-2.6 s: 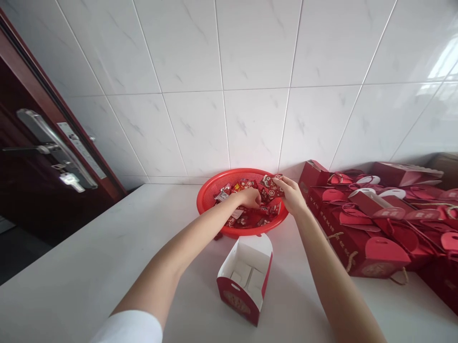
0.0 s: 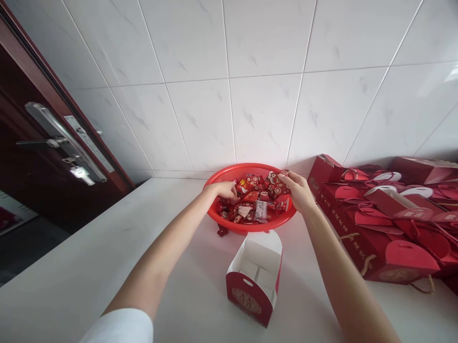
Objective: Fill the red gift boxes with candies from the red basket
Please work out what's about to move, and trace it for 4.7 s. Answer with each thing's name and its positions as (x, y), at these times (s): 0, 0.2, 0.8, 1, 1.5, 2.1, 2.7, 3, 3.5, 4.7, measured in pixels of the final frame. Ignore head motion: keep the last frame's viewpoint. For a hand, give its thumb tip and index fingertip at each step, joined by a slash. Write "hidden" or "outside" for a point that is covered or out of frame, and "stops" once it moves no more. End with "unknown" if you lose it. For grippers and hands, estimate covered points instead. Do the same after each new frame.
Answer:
left hand: (232, 204)/(235, 204) (227, 210)/(233, 208) (230, 213)/(236, 207) (238, 200)/(244, 192) (241, 189)/(245, 182) (232, 194)/(239, 191) (238, 194)/(235, 195) (242, 181)/(243, 185) (247, 178)/(248, 175) unknown

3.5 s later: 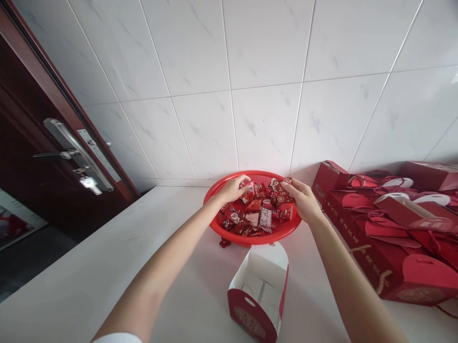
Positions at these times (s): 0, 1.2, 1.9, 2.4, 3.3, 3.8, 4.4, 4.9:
handful of dark red patterned candies: (280, 189) (282, 188) (283, 189) (283, 189) (280, 239) (285, 242) (275, 251) (263, 249)
right hand: (281, 181)/(278, 184) (284, 178)/(281, 183) (284, 179)/(281, 182) (284, 179)/(281, 182) (275, 249)/(279, 251) (278, 253)/(279, 260) (259, 267)/(265, 271) (248, 263)/(244, 263)

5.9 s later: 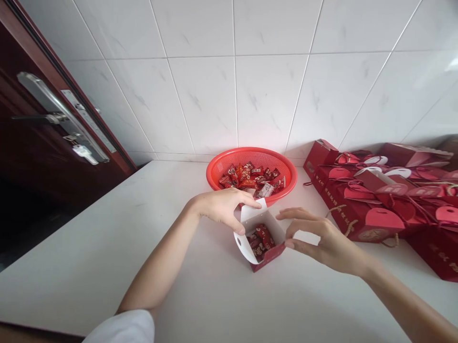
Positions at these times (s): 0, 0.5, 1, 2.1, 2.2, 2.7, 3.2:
red gift box with gold emblem: (260, 238) (273, 245) (272, 246) (291, 248) (294, 250) (380, 285) (446, 263)
left hand: (243, 235)/(264, 211) (266, 255)/(283, 231) (271, 245)/(267, 226) (284, 272)/(282, 222) (285, 275)/(280, 216) (279, 271)/(278, 225) (277, 269)/(280, 230)
right hand: (286, 243)/(291, 247) (293, 227)/(292, 216) (290, 241)/(284, 232) (291, 263)/(283, 229) (294, 262)/(285, 228) (383, 301)/(367, 251) outside/(450, 240)

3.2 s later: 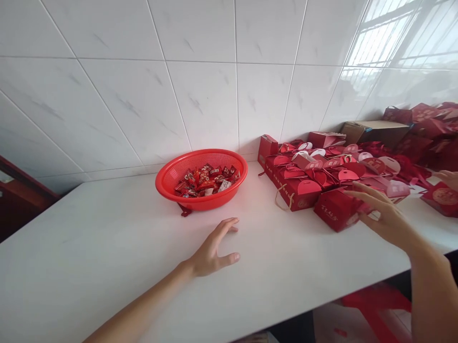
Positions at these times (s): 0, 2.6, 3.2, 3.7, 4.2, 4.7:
red gift box with gold emblem: (341, 208) (324, 206) stops
red gift box with red cord handles: hidden (93, 274) (219, 239) (219, 246) (214, 242) (221, 245)
left hand: (238, 256)/(239, 221) (82, 226)/(92, 238) (203, 221)/(208, 214) (181, 238)/(201, 252) (191, 240)/(221, 215) (197, 249)/(216, 209)
right hand: (354, 209)/(344, 193) (258, 243)/(253, 249) (211, 230)/(203, 236) (220, 242)/(213, 254) (213, 240)/(223, 249) (222, 237)/(234, 226)

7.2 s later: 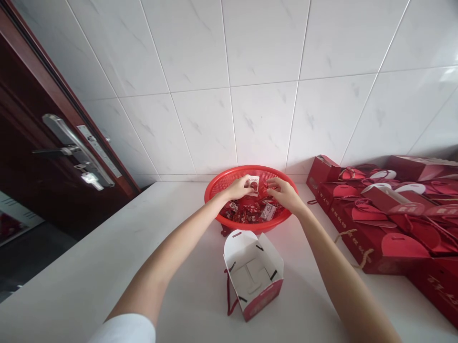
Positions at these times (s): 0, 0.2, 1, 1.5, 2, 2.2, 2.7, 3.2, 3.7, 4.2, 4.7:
handful of bright red candy packets: (266, 187) (267, 182) (264, 195) (259, 195) (263, 179) (268, 175) (282, 177) (283, 178) (285, 178) (284, 178) (283, 175)
white and red candy packet: (253, 185) (253, 180) (236, 190) hidden hidden hidden hidden hidden hidden hidden hidden
left hand: (256, 191)/(252, 186) (254, 184)/(250, 182) (232, 203)/(237, 200) (244, 198)/(253, 196) (261, 182)/(261, 184) (265, 178)/(267, 178) (259, 201)/(262, 199) (269, 182)/(268, 185) (264, 200)/(267, 198) (263, 210)/(263, 203) (271, 183)/(271, 181)
right hand: (268, 189)/(264, 183) (268, 190)/(266, 178) (270, 194)/(264, 195) (266, 194)/(261, 197) (269, 184)/(268, 183) (269, 180)/(270, 175) (279, 173)/(285, 177) (276, 174)/(278, 175) (278, 172)/(280, 174) (278, 174)/(278, 174) (280, 170)/(278, 170)

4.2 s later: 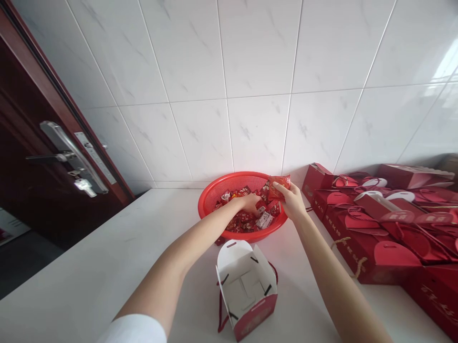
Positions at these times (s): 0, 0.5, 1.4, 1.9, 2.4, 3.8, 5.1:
red gift box with red cord handles: (246, 291) (246, 291) (250, 292) (255, 284) (257, 281) (259, 282) (266, 287)
handful of bright red candy packets: (279, 186) (277, 183) (249, 253) (254, 237) (256, 276) (254, 282) hidden
left hand: (258, 218)/(259, 210) (265, 191)/(266, 188) (223, 272)/(233, 271) (224, 267)/(231, 262) (224, 266)/(238, 258) (236, 283)/(247, 259) (262, 292)/(261, 272)
right hand: (273, 181)/(273, 182) (274, 178)/(272, 178) (246, 281)/(242, 278) (247, 256)/(249, 256) (256, 262)/(241, 257) (284, 293)/(272, 262) (286, 272)/(276, 255)

